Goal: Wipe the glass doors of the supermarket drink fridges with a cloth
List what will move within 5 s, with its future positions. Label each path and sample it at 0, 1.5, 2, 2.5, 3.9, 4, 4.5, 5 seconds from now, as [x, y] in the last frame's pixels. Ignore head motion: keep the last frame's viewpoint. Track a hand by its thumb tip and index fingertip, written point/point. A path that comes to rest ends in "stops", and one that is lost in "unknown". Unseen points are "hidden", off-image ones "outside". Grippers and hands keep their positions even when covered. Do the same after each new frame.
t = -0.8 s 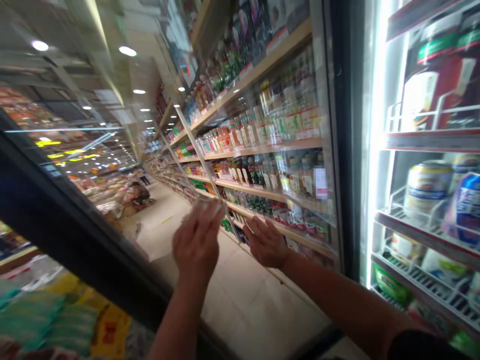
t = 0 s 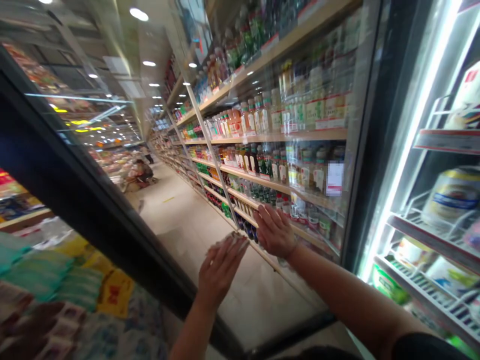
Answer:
crumpled off-white cloth: [229, 244] [242, 212] [234, 231] [256, 225] [256, 167] [236, 196] [192, 211] [250, 195]
left hand: [227, 251]/[243, 240] [216, 238]/[201, 225] [216, 237]/[200, 226] [215, 236]/[201, 224] [215, 237]/[199, 227] [215, 238]/[200, 227] [215, 240]/[199, 229] [216, 238]/[204, 222]
right hand: [259, 230]/[253, 214] [244, 236]/[226, 228] [226, 236]/[214, 228] [254, 230]/[241, 224] [256, 185]/[244, 170] [238, 201]/[223, 189] [192, 224]/[176, 212] [251, 209]/[236, 200]

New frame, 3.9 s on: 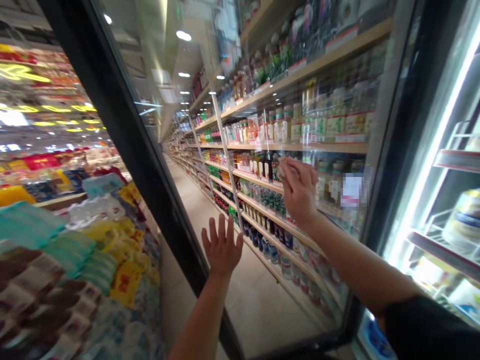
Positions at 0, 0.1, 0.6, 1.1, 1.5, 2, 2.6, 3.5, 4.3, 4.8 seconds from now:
crumpled off-white cloth: [288, 169] [268, 193] [229, 203] [278, 194] [312, 204] [330, 214] [258, 266] [286, 253] [337, 204] [306, 181]
right hand: [285, 185]/[278, 170] [268, 198]/[258, 185] [228, 214]/[216, 202] [277, 207]/[267, 197] [313, 213]/[306, 203] [326, 227]/[321, 216] [257, 271]/[248, 265] [288, 257]/[276, 254] [334, 206]/[333, 193] [306, 195]/[302, 181]

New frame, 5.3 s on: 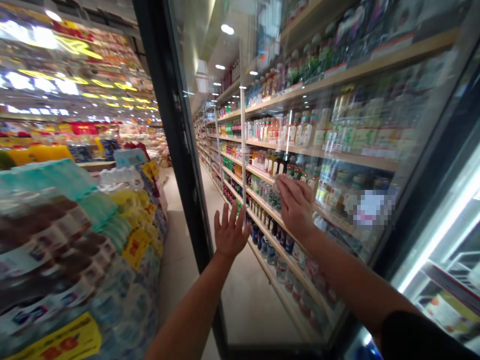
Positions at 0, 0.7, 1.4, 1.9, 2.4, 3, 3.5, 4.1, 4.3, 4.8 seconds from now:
crumpled off-white cloth: [285, 184] [242, 168] [274, 174] [312, 182] [344, 208] [318, 241] [283, 226] [267, 227] [255, 252] [281, 247]
right hand: [280, 199]/[273, 185] [238, 185]/[229, 174] [276, 187]/[265, 173] [307, 198]/[301, 185] [337, 219]/[336, 206] [324, 244]/[314, 236] [282, 240]/[273, 230] [265, 238]/[257, 227] [256, 262]/[246, 253] [283, 260]/[272, 251]

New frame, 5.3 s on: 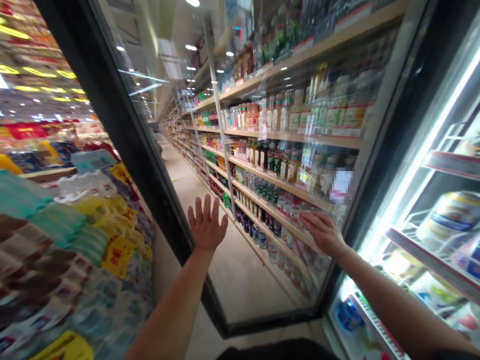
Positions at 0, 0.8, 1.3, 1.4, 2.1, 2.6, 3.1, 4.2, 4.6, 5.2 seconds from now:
crumpled off-white cloth: [310, 218] [284, 181] [239, 184] [227, 177] [202, 192] [225, 186] [225, 163] [277, 185] [255, 177] [279, 212]
right hand: [309, 230]/[298, 222] [281, 199]/[274, 185] [244, 188]/[229, 173] [233, 185]/[212, 171] [212, 202]/[193, 193] [253, 187]/[240, 170] [293, 192]/[294, 172] [295, 193]/[298, 172] [297, 194]/[298, 172] [295, 192]/[294, 170]

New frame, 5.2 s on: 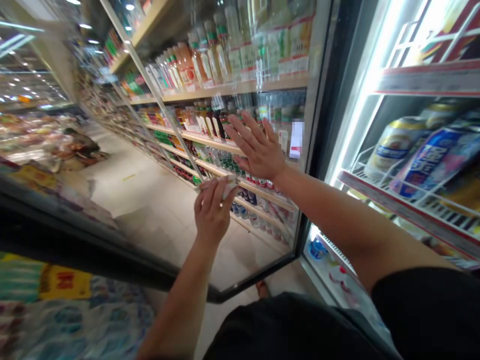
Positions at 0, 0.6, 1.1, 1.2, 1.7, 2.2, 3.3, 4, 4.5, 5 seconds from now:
crumpled off-white cloth: [222, 186] [149, 157] [100, 101] [176, 139] [216, 195] [197, 199] [232, 174] [127, 189] [169, 179] [214, 169]
left hand: [221, 194]/[228, 182] [189, 174]/[171, 150] [165, 137]/[140, 99] [196, 158]/[185, 130] [217, 203]/[226, 188] [205, 206]/[211, 192] [228, 186]/[240, 168] [173, 200]/[151, 179] [192, 195]/[181, 175] [219, 185]/[219, 162]
right hand: [234, 157]/[223, 127] [234, 159]/[225, 128] [234, 159]/[225, 129] [234, 159]/[225, 129] [234, 159]/[225, 129] [232, 160]/[224, 131] [273, 143]/[290, 111] [275, 143]/[293, 110] stops

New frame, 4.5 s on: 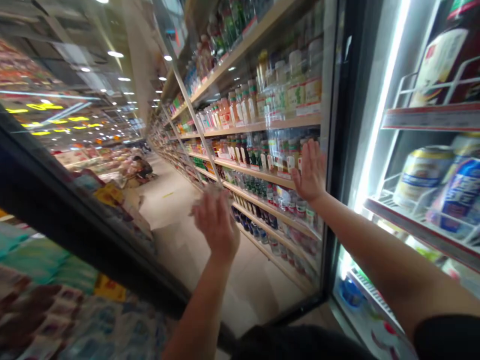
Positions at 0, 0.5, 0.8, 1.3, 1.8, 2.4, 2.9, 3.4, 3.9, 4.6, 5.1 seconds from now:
crumpled off-white cloth: [211, 198] [242, 191] [191, 163] [213, 173] [238, 214] [231, 215] [206, 222] [192, 218] [203, 228] [251, 221] [242, 188]
left hand: [224, 211]/[220, 195] [244, 204]/[246, 186] [223, 182]/[213, 161] [238, 191]/[235, 172] [242, 223]/[246, 207] [238, 228]/[248, 214] [219, 235]/[225, 223] [209, 231]/[210, 219] [218, 240]/[222, 230] [247, 231]/[260, 218] [244, 203]/[257, 186]

